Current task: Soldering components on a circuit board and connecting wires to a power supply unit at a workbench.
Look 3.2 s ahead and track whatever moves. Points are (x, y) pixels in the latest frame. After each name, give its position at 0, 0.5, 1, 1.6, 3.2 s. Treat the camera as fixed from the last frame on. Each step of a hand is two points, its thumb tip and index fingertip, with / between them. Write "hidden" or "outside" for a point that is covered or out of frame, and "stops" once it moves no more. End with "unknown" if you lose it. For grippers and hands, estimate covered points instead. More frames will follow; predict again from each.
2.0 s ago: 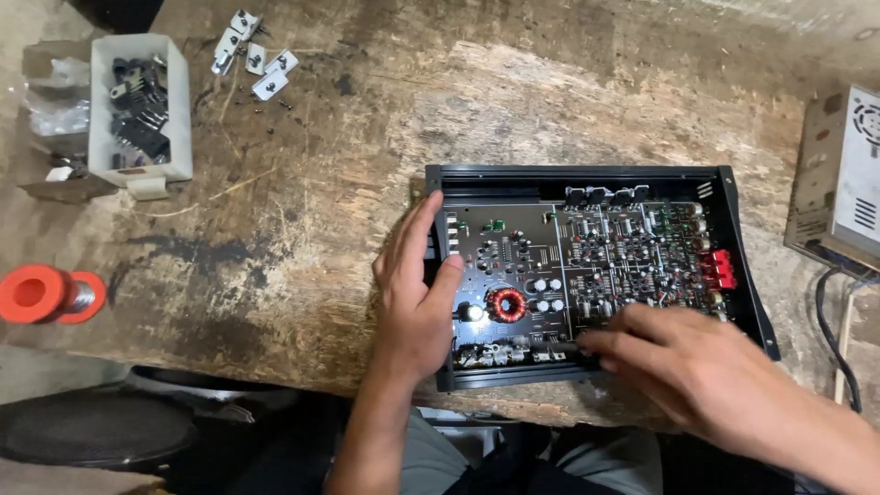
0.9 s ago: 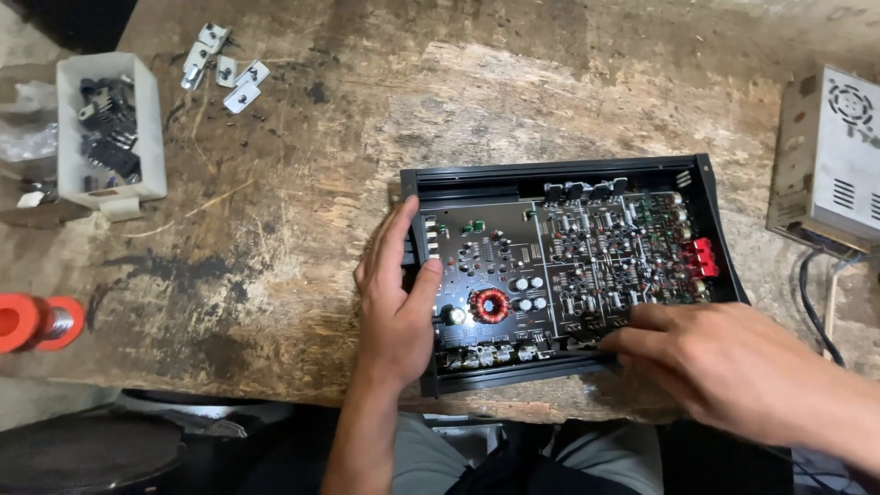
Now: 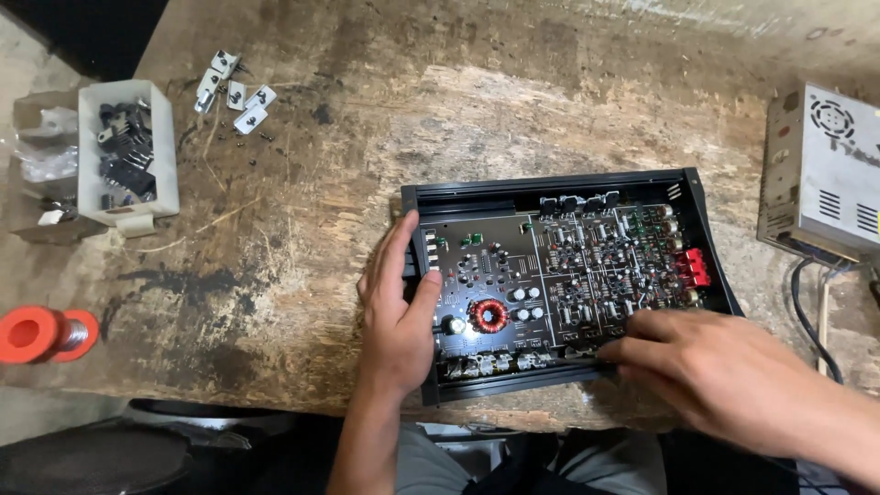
green circuit board with black end plates: (557, 286) (561, 289) (583, 294) (574, 303) (608, 340)
black metal amplifier case: (564, 283) (562, 289) (573, 292) (563, 289) (568, 352)
screwdriver with amber handle: hidden (713, 251) (783, 288) (770, 302) (770, 302)
left hand: (431, 272)/(413, 218) (428, 276)/(406, 215) (444, 282)/(385, 220) (434, 281)/(394, 255) outside/(697, 487)
right hand: (624, 379)/(603, 355) (722, 271)/(708, 241) (788, 315)/(800, 289) (739, 304)/(723, 289) (753, 406)/(766, 427)

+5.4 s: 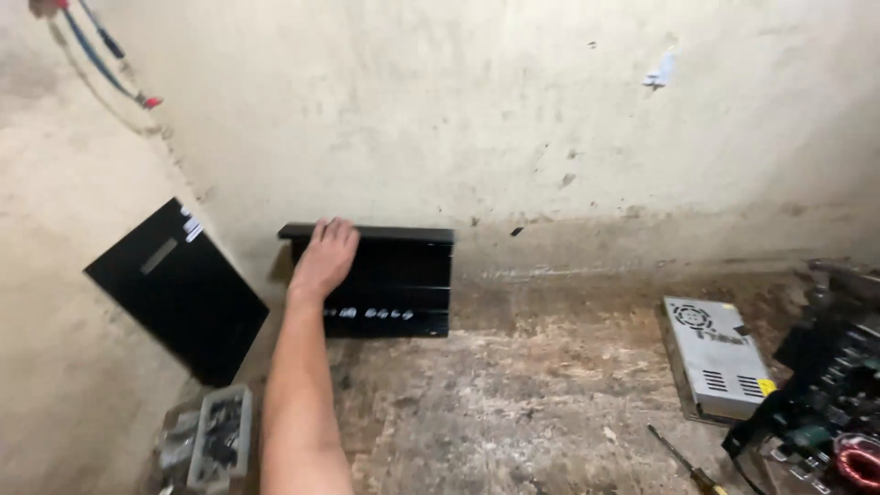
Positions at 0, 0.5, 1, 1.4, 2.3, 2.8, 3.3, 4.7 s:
green circuit board with black end plates: hidden hidden (759, 466) (577, 475) outside outside outside outside
black metal amplifier case: (374, 281) (341, 269) (354, 290) stops
screwdriver with amber handle: (690, 467) (690, 467) (690, 467) (690, 467) (701, 478) (692, 487) (699, 492) outside
left hand: (348, 246)/(346, 239) (320, 240)/(314, 233) (338, 252)/(319, 234) (404, 400)/(455, 393) outside outside outside outside

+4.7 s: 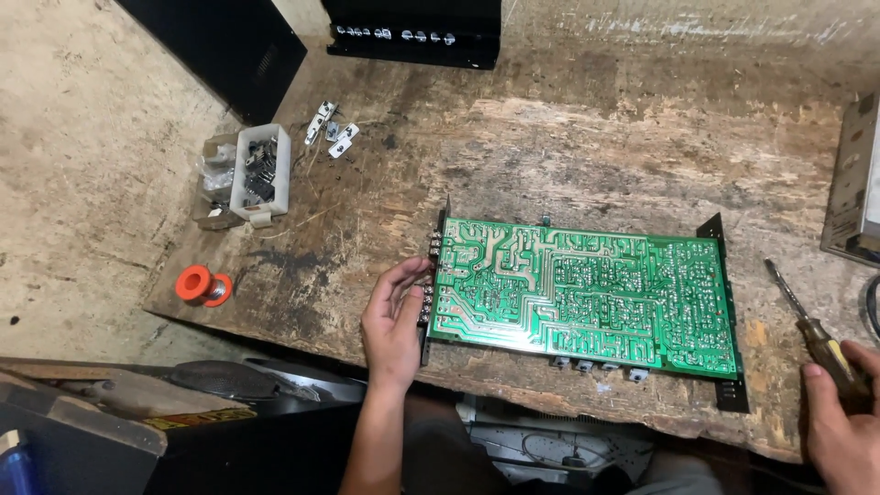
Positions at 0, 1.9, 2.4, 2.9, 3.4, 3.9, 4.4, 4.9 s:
green circuit board with black end plates: (580, 296) (584, 291) (580, 264) stops
screwdriver with amber handle: (814, 333) (795, 269) stops
orange solder spool: (202, 286) (202, 286) (202, 286) (189, 270) (394, 370) (587, 420) (532, 404) (403, 220)
orange soldering iron: hidden hidden hidden outside (858, 399) (695, 449) (656, 400) (581, 306)
left hand: (418, 289)/(417, 262) (414, 292)/(423, 277) (229, 244)/(140, 295) (199, 252)/(167, 272) (412, 370)/(378, 355) (628, 456)/(590, 403) (543, 423)/(544, 398) (411, 206)/(406, 200)

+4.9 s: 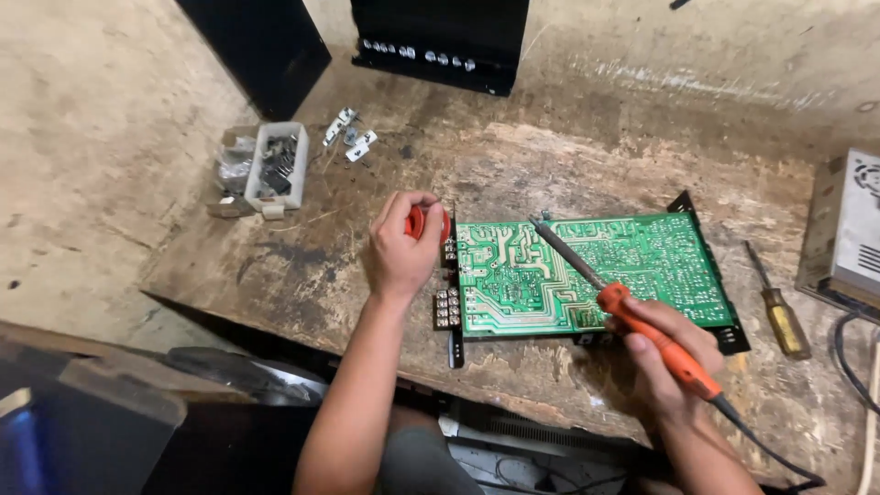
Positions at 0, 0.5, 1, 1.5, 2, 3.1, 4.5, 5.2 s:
orange solder spool: (426, 223) (432, 237) (430, 234) (427, 230) (426, 230) (414, 238) (476, 304) (395, 301)
orange soldering iron: (619, 302) (618, 335) (612, 334) (614, 339) (622, 337) (604, 334) (600, 341) (634, 320)
left hand: (437, 210)/(431, 204) (442, 222)/(448, 220) (434, 221)/(442, 221) (430, 219)/(434, 220) (428, 218)/(433, 217) (418, 223)/(418, 217) (482, 296)/(480, 283) (408, 284)/(389, 273)
right hand: (635, 336)/(630, 301) (648, 355)/(642, 333) (645, 350)/(635, 333) (649, 355)/(635, 335) (658, 363)/(647, 338) (643, 356)/(628, 325) (631, 359)/(614, 333) (674, 345)/(652, 318)

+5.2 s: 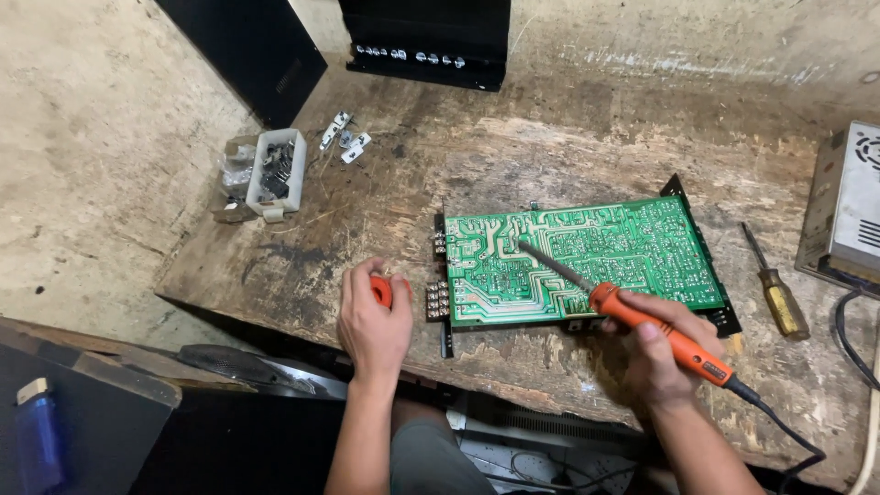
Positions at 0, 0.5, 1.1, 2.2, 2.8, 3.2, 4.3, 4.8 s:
orange solder spool: (381, 292) (389, 297) (384, 298) (483, 282) stops
orange soldering iron: (610, 301) (616, 293) (603, 309) (599, 317) stops
left hand: (396, 276)/(378, 266) (404, 283)/(387, 286) (381, 284)/(380, 285) (484, 274)/(489, 260) (484, 275)/(491, 261) (487, 270)/(486, 257) stops
right hand: (648, 324)/(629, 299) (647, 318)/(639, 292) (625, 326)/(620, 304) (625, 330)/(617, 316) (622, 330)/(616, 315) (624, 329)/(618, 315) stops

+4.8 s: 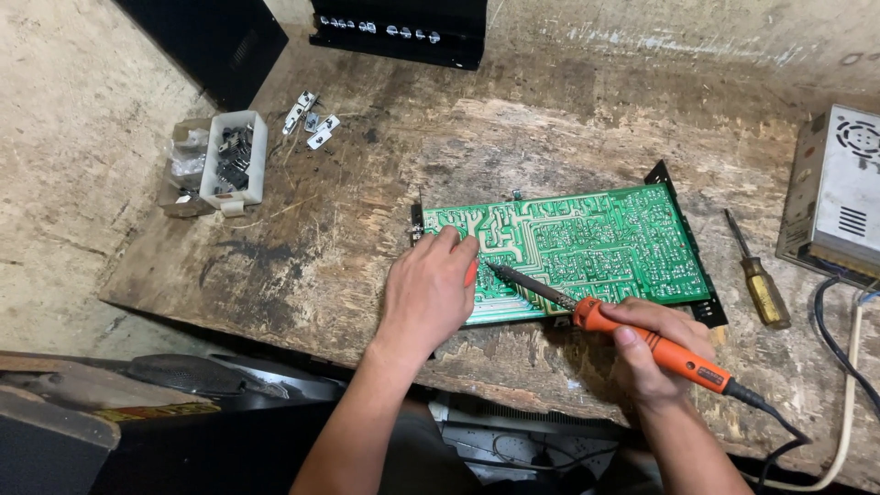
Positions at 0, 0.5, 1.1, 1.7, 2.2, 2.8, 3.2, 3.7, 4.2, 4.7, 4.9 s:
orange solder spool: (467, 274) (468, 274) (472, 272) (476, 272) (472, 271) (473, 275) (466, 267) (547, 356) (515, 343) (456, 203) (458, 220)
orange soldering iron: (594, 315) (591, 313) (596, 313) (596, 312) (597, 314) (600, 315) (606, 313) (605, 285) (618, 289) (656, 292) (653, 288)
left hand: (472, 266)/(471, 254) (474, 266)/(471, 254) (477, 263)/(474, 253) (476, 259)/(481, 254) (475, 271)/(472, 258) (473, 274)/(479, 262) (471, 272)/(468, 260) (553, 340)/(551, 339) (524, 352)/(524, 330) (464, 203)/(475, 198) (469, 217)/(482, 222)
right hand: (623, 330)/(613, 317) (616, 328)/(607, 314) (621, 327)/(614, 313) (618, 324)/(611, 315) (629, 329)/(618, 316) (624, 330)/(616, 318) (640, 330)/(629, 316) (595, 331)/(595, 303) (603, 321)/(611, 307) (706, 298)/(682, 292) (707, 286)/(681, 288)

